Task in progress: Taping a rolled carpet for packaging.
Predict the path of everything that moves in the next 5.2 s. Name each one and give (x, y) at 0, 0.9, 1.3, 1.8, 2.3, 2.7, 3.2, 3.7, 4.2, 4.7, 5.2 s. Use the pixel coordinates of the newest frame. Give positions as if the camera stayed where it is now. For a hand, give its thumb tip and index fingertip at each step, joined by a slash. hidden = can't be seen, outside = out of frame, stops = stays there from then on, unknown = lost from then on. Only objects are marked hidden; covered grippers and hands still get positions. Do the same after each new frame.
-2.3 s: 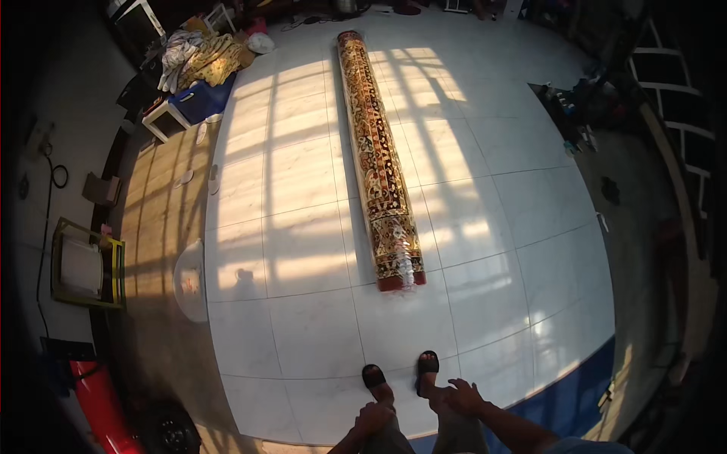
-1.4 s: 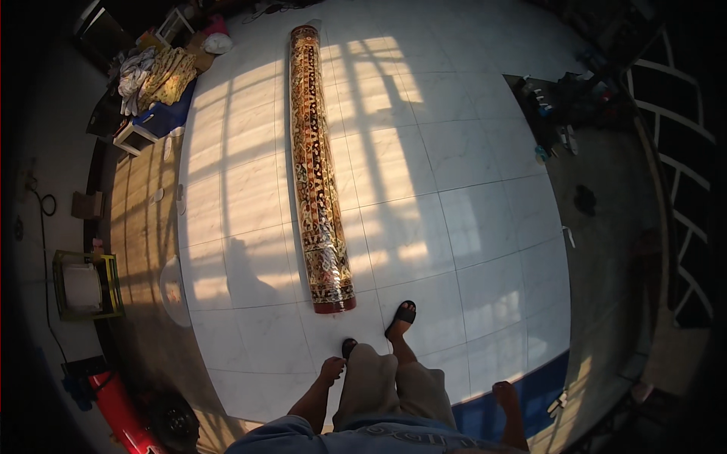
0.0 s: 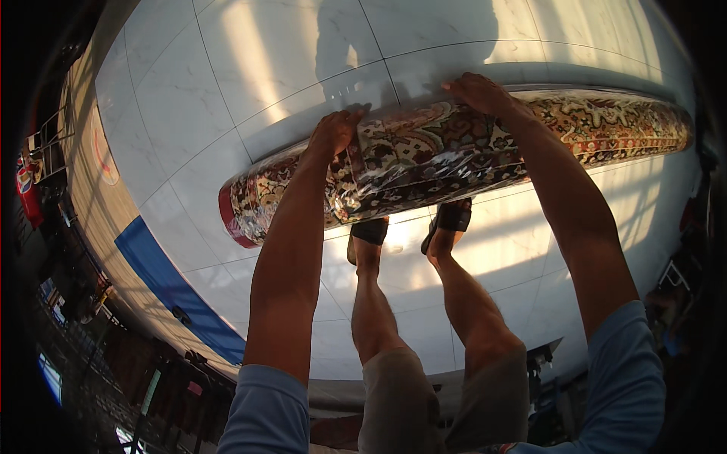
rolled patterned carpet in plastic wrap: (483, 148) (488, 159) (484, 165) (489, 167) (477, 188) (472, 191) (480, 187) (444, 170) (447, 173) (450, 142) (449, 148)
left hand: (359, 114)/(350, 112) (364, 160)/(350, 159) (366, 166)/(353, 171) (365, 186)/(343, 176) (321, 233)/(299, 225) (317, 231)/(304, 228) (275, 222)/(279, 224) (251, 187)/(255, 191) (273, 220)/(270, 212) (272, 237)/(245, 223) (247, 239)/(231, 219)
right hand: (443, 90)/(455, 93) (442, 123)/(451, 115) (455, 121)/(451, 118) (455, 122)/(452, 121) (457, 150)/(452, 143) (460, 150)/(452, 144) (460, 145)/(449, 138) (379, 163)/(362, 138) (304, 253)/(286, 222) (303, 239)/(282, 214) (389, 278)/(395, 260)

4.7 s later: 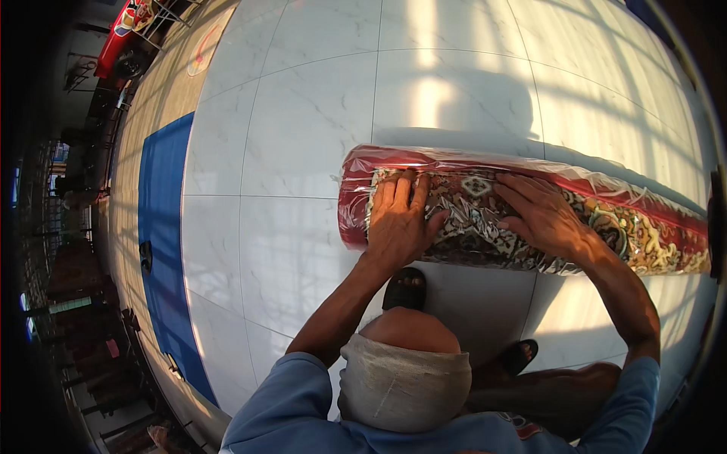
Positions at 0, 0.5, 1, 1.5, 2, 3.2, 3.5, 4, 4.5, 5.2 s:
rolled patterned carpet in plastic wrap: (585, 221) (588, 233) (618, 252) (603, 233) stops
teal tape dispenser with clear tape roll: outside outside outside outside outside outside outside (583, 430) (576, 323) (534, 276)
left hand: (441, 215)/(424, 177) (416, 196)/(408, 163) (356, 151)/(371, 129) (448, 192)/(466, 179) (542, 266)/(555, 254) (573, 248)/(580, 231) (581, 203)/(587, 185) (547, 336)/(561, 334) (553, 296)/(575, 276) (526, 223)/(525, 218)
right hand: (506, 225)/(502, 185) (574, 299)/(577, 284) (521, 375)/(518, 368) (515, 377)/(516, 358) outside outside outside (553, 413)/(593, 412) (540, 333)/(594, 298) (514, 292)/(544, 242)

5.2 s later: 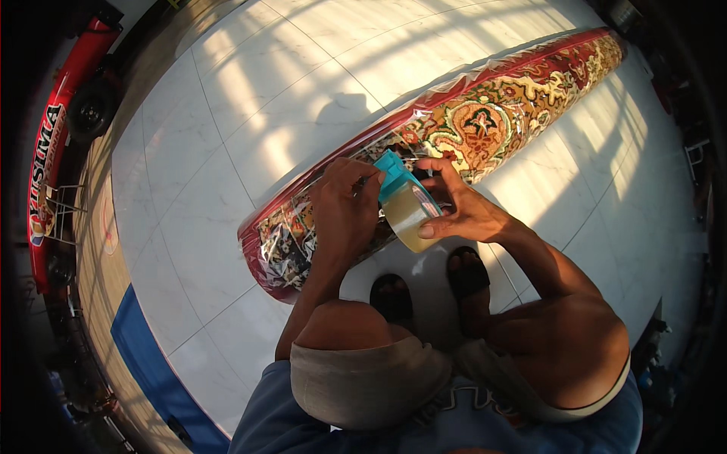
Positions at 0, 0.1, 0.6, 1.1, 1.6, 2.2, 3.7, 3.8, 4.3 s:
teal tape dispenser with clear tape roll: (407, 204) (393, 213) (387, 218) (406, 208) (400, 216) (401, 220) (399, 222) (399, 221) (402, 227)
left hand: (379, 175)/(375, 173) (363, 178)/(359, 176) (349, 198)/(340, 194) (370, 200)/(362, 191) (358, 193)/(356, 192) (360, 192)/(358, 193) (360, 195)/(355, 198) (356, 196)/(354, 200) (369, 208)/(363, 199)
right hand: (418, 232)/(420, 175) (407, 238)/(402, 170) (400, 238)/(367, 189) (405, 215)/(395, 185) (404, 220)/(388, 205) (401, 223)/(383, 212) (402, 223)/(387, 219) (402, 220)/(388, 220) (401, 224)/(390, 224)

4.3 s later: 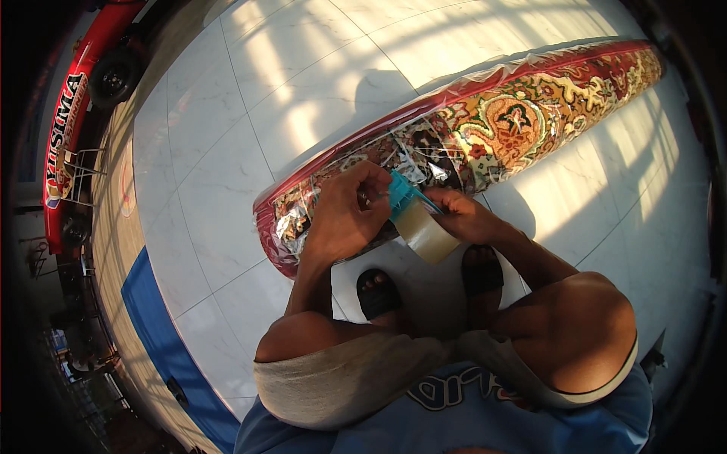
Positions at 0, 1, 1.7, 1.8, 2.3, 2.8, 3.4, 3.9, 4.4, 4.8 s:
teal tape dispenser with clear tape roll: (420, 220) (419, 218) (417, 217) (421, 219) (429, 227) (428, 241) (449, 238) (434, 210) (377, 196) (342, 211)
left hand: (389, 195)/(384, 186) (382, 178)/(379, 177) (373, 179)/(372, 177) (370, 180)/(373, 177) (388, 182)/(388, 180) (368, 187)/(370, 187) (315, 142)/(313, 149) (279, 106)/(279, 116) (286, 101)/(284, 108) (307, 135)/(301, 141)
right hand: (420, 214)/(410, 213) (425, 219)/(408, 202) (443, 195)/(414, 207) (447, 194)/(415, 211) (448, 196)/(420, 211) (446, 218)/(417, 219) (466, 214)/(439, 226) (454, 194)/(425, 209) (383, 187)/(359, 200) (345, 208)/(324, 219)

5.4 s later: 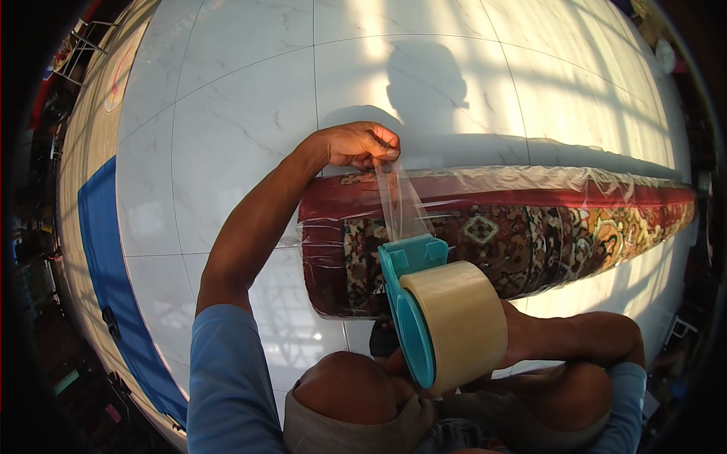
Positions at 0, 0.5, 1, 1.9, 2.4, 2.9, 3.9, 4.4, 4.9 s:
teal tape dispenser with clear tape roll: (445, 316) (442, 319) (452, 329) (527, 254) (583, 152) (536, 152) (547, 91) (522, 183) (503, 179)
left hand: (399, 154)/(390, 157) (398, 170)/(390, 173) (383, 126)/(373, 137) (368, 88)/(386, 88) (359, 103)/(369, 98) (370, 154)/(378, 148) (366, 122)/(368, 118) (374, 152)/(378, 144) (370, 162)/(376, 160)
right hand: (448, 329)/(410, 309) (442, 327)/(397, 338) (437, 364)/(408, 337) (549, 269)/(530, 226) (612, 143)/(592, 93) (573, 114)/(564, 100) (593, 91)/(580, 73) (568, 135)/(558, 109) (557, 138)/(545, 109)

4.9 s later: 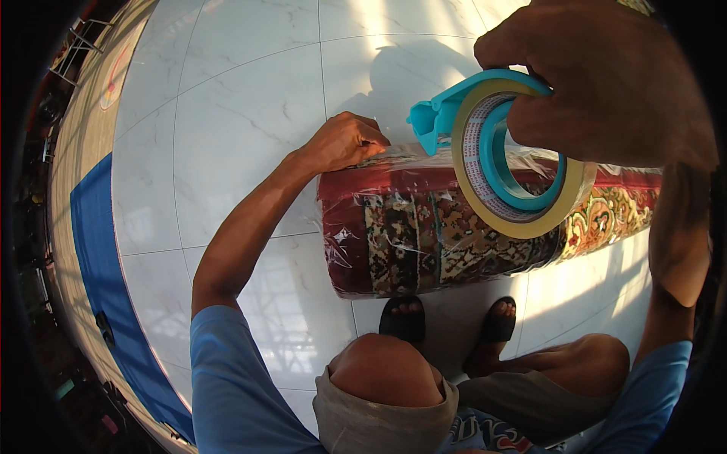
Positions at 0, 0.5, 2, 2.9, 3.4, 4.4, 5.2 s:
rolled patterned carpet in plastic wrap: (577, 221) (577, 221) (607, 269) (611, 287) (597, 253) (588, 251) (589, 250)
teal tape dispenser with clear tape roll: (509, 151) (510, 148) (505, 145) (518, 151) (497, 131) (509, 138) (527, 166)
left hand: (378, 149)/(384, 147) (357, 155)/(386, 158) (460, 231)/(413, 187) (307, 192)/(317, 177) (328, 185)/(324, 148) (343, 165)/(335, 168) (343, 165)/(333, 163)
right hand: (552, 113)/(541, 92) (553, 122)/(541, 95) (492, 103)/(552, 106) (535, 123)/(568, 110) (515, 95)/(532, 78) (519, 101)/(529, 64) (543, 130)/(569, 101)

